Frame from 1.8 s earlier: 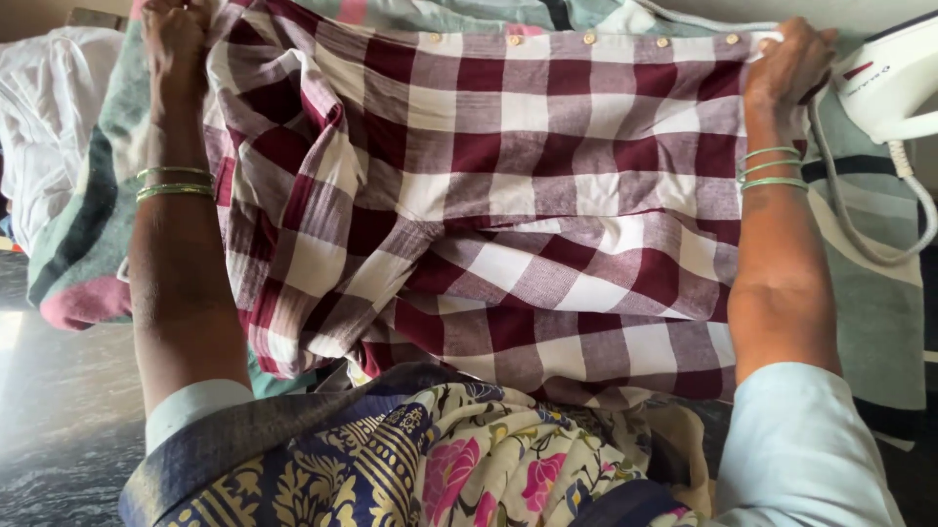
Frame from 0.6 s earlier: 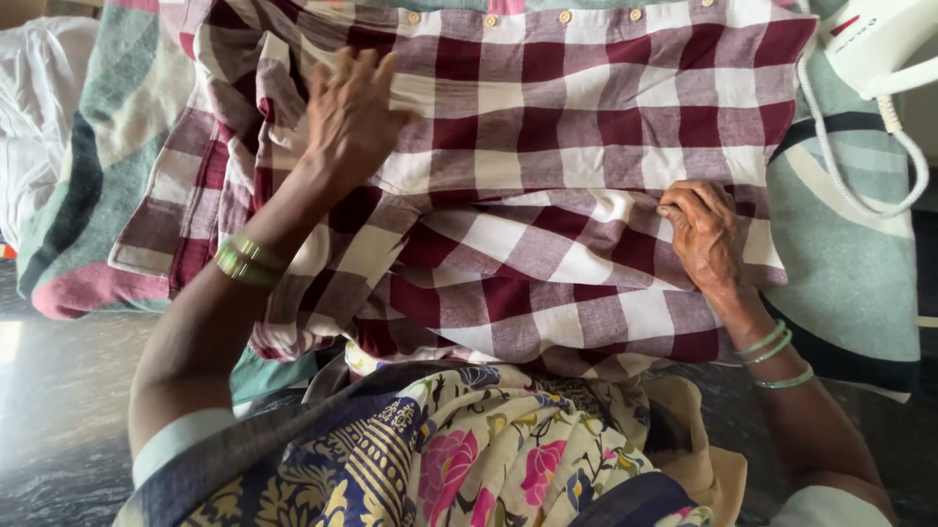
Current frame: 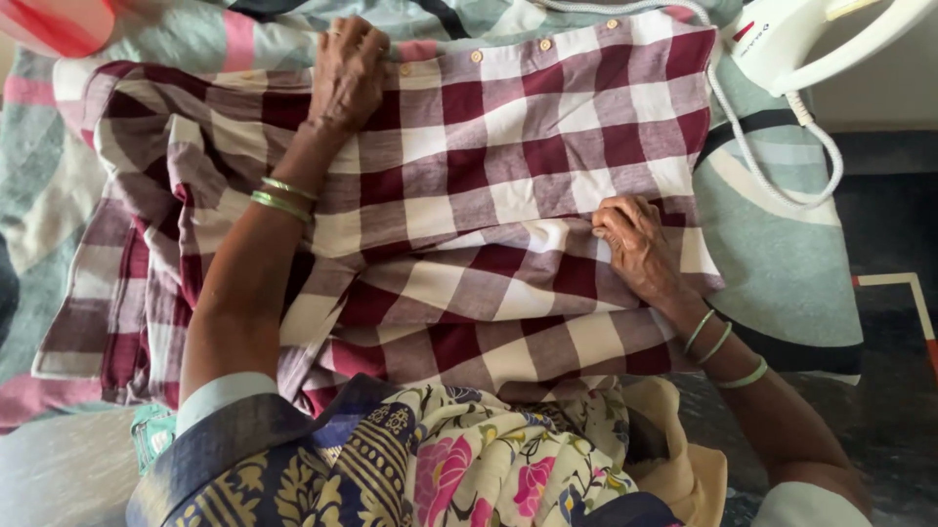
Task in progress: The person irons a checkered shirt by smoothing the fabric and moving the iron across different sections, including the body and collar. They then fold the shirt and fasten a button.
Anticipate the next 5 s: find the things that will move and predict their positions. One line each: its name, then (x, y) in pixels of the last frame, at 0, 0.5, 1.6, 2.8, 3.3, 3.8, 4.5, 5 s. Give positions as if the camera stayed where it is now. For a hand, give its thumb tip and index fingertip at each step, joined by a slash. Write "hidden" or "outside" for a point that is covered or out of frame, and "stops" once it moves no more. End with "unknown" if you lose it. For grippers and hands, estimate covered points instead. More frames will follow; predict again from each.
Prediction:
maroon and white checkered shirt: (410, 237) (409, 227) (388, 234) (397, 228) (396, 220) stops
white electric iron: (799, 41) (799, 41) (799, 41) (799, 41) (799, 41) outside (629, 78) (648, 76)
left hand: (386, 63)/(384, 54) (435, 62)/(436, 53) (343, 66)/(349, 55) (445, 141)/(444, 100) (455, 137)/(455, 90) (460, 134)/(461, 87) (463, 139)/(460, 91) (464, 140)/(460, 95)
right hand: (597, 230)/(598, 225) (596, 229)/(599, 224) (594, 195)/(593, 155) (610, 204)/(627, 159) (770, 64)/(849, 22) outside (599, 81)/(598, 26) (638, 70)/(639, 17)

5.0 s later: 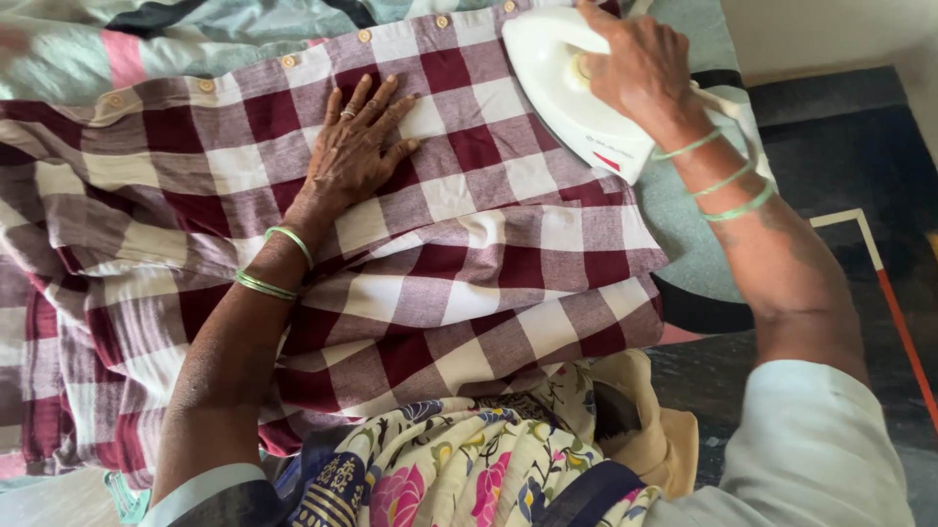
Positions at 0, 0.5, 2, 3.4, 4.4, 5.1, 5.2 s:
maroon and white checkered shirt: (359, 246) (359, 246) (380, 219) (368, 255) stops
white electric iron: (583, 88) (618, 69) (684, 60) (649, 70) (601, 98) (536, 190) (532, 189)
left hand: (419, 145)/(410, 98) (418, 140)/(411, 91) (604, 6)/outside (497, 75)/(502, 33) (398, 116)/(391, 76) stops
right hand: (587, 59)/(582, 4) (633, 39)/outside (632, 97)/(648, 27) (637, 34)/(652, 7) (603, 41)/(622, 28) (533, 164)/(505, 129) (535, 165)/(505, 134)

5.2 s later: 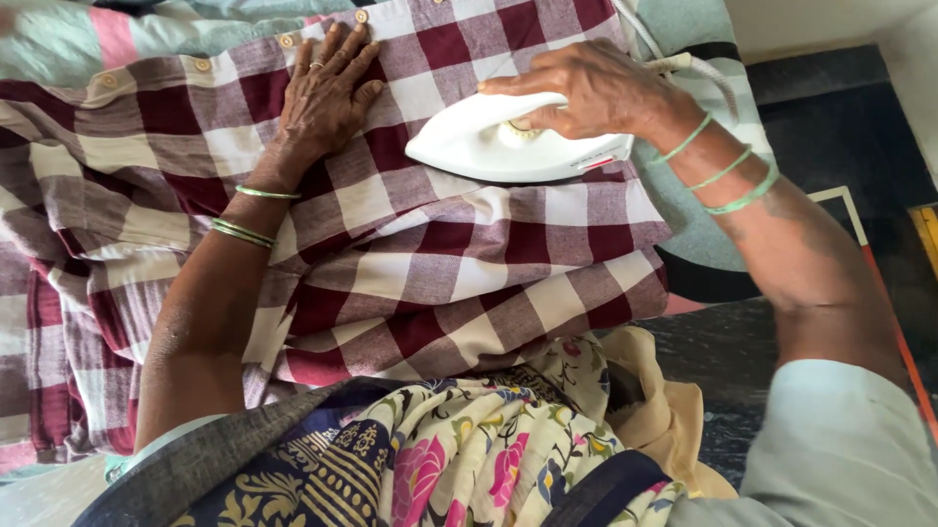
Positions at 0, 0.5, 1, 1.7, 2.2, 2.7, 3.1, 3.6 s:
white electric iron: (523, 138) (567, 105) (532, 46) (600, 60) (589, 54) (563, 70) (606, 76) (527, 100)
left hand: (381, 83)/(376, 43) (380, 86)/(373, 45) (384, 88)/(376, 47) (386, 91)/(378, 50) (386, 86)/(378, 46) (385, 85)/(378, 47) (387, 88)/(379, 48) (318, 101)/(309, 57)
right hand: (524, 128)/(493, 95) (576, 81)/(560, 27) (536, 7)/outside (602, 22)/outside (592, 11)/outside (565, 36)/outside (611, 47)/(618, 2) (530, 74)/(520, 23)

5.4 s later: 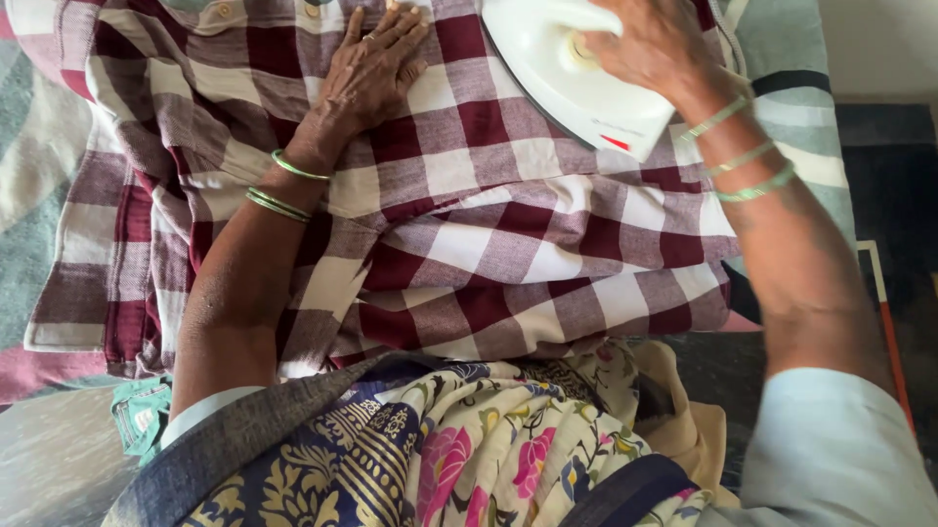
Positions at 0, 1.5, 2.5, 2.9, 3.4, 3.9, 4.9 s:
maroon and white checkered shirt: (432, 202) (405, 204) (407, 190) (413, 201) (403, 199) (405, 200) (432, 183)
white electric iron: (579, 70) (488, 81) (480, 42) (518, 116) (440, 150) (455, 119) (436, 62)
left hand: (424, 64)/(424, 21) (448, 266)/(471, 233) (436, 292)/(471, 267) (456, 290)/(484, 269) (350, 304)/(444, 263) (285, 151)/(241, 106) (269, 60)/(252, 80)
right hand: (584, 41)/(593, 2) (500, 56)/outside outside (526, 109)/(494, 59) (446, 145)/(401, 106) (460, 98)/(422, 54) (433, 37)/outside

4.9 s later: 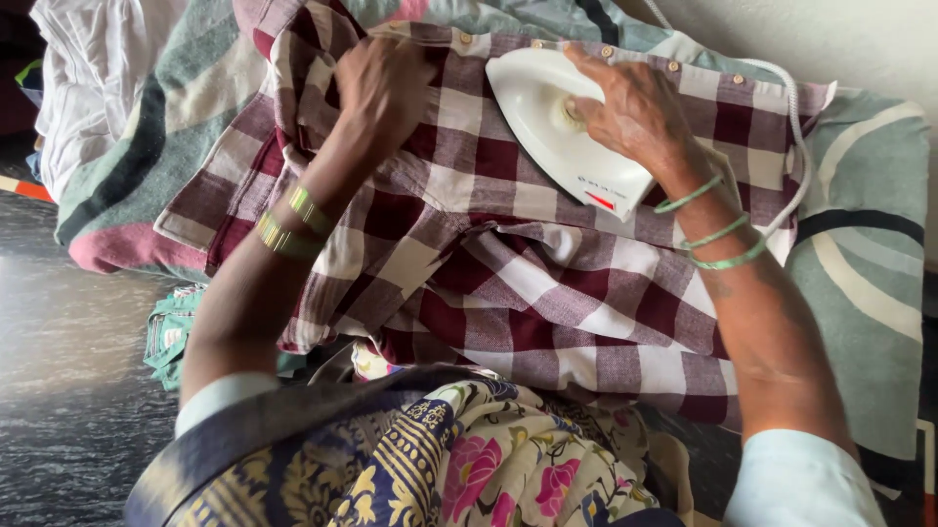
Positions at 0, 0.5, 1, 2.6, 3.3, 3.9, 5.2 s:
maroon and white checkered shirt: (506, 220) (501, 218) (499, 210) (508, 206) (497, 206) (495, 201) (517, 214)
white electric iron: (569, 126) (613, 129) (592, 108) (540, 149) (465, 133) (479, 105) (535, 124)
left hand: (419, 69)/(397, 80) (410, 2)/(401, 3) outside (422, 21)/(431, 12) (309, 58)/(326, 7) (316, 70)/(352, 61) outside
right hand: (575, 105)/(573, 49) (625, 101)/(634, 48) (601, 78)/(607, 23) (552, 148)/(528, 93) (475, 126)/(446, 71) (488, 82)/(478, 31) (538, 102)/(540, 47)

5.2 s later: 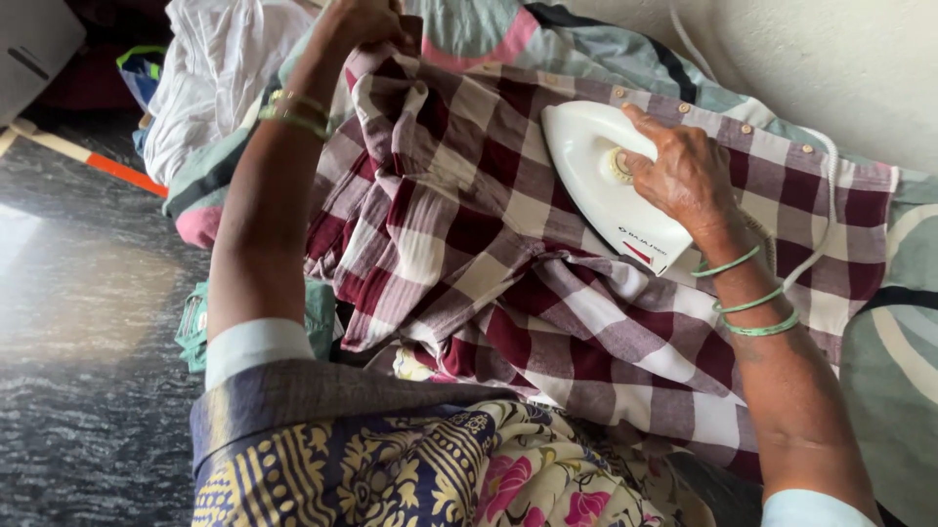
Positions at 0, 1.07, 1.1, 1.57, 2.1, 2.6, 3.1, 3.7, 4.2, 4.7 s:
white electric iron: (616, 179) (546, 102) (545, 105) (523, 130) (488, 94) (475, 88) (548, 154) (556, 147) (559, 153) (551, 162)
left hand: (396, 6)/outside (378, 13)/(362, 1) (378, 13)/(361, 0) (377, 12)/outside (372, 10)/outside (367, 10)/outside (333, 13)/outside (405, 145)/(391, 149) (411, 149)/(395, 138) (372, 157)/(367, 154)
right hand: (622, 159)/(631, 108) (555, 70)/(560, 16) (554, 72)/(560, 17) (531, 108)/(532, 56) (491, 61)/(489, 11) (478, 64)/(470, 10) (553, 137)/(544, 86) (561, 125)/(551, 73) (562, 133)/(552, 81) (561, 137)/(539, 92)

